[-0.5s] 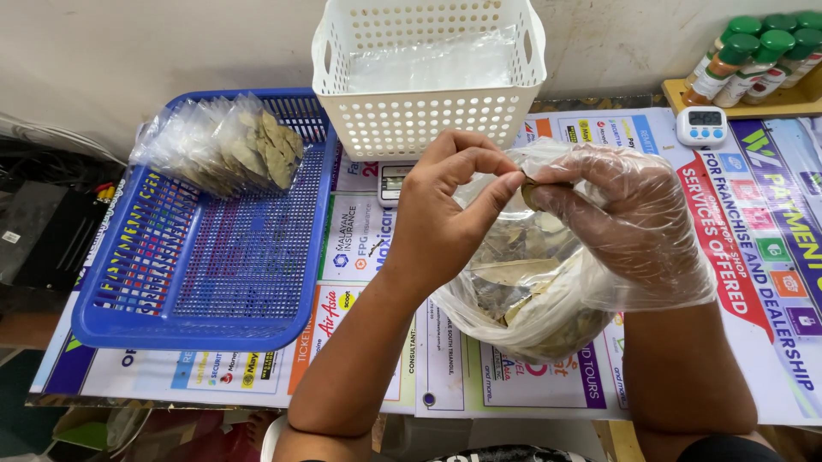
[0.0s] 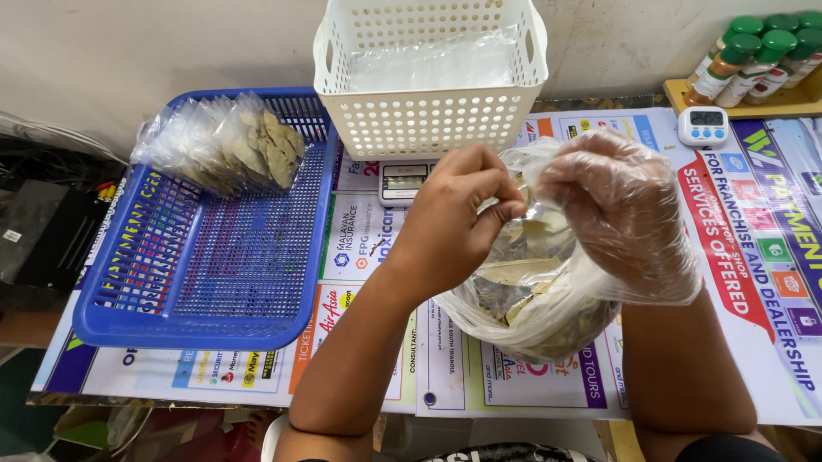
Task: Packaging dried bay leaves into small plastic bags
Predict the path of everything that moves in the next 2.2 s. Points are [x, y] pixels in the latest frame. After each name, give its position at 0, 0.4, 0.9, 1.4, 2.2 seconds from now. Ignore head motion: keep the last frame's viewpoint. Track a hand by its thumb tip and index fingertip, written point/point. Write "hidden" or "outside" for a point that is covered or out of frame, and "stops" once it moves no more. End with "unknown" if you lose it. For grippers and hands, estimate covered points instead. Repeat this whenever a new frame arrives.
small clear plastic bag: [529, 218] [522, 212] [535, 230] [487, 233] [512, 223]
dried bay leaf: [530, 195] [541, 196] [516, 217] [495, 236] hidden
left hand: [523, 207]/[515, 212] [517, 184]/[514, 184] [538, 221]/[531, 222] [405, 176]/[387, 158] [492, 240]/[478, 206]
right hand: [536, 178]/[542, 179] [560, 177]/[566, 152] [564, 134]/[568, 151] [550, 175]/[546, 165] [594, 168]/[589, 165]

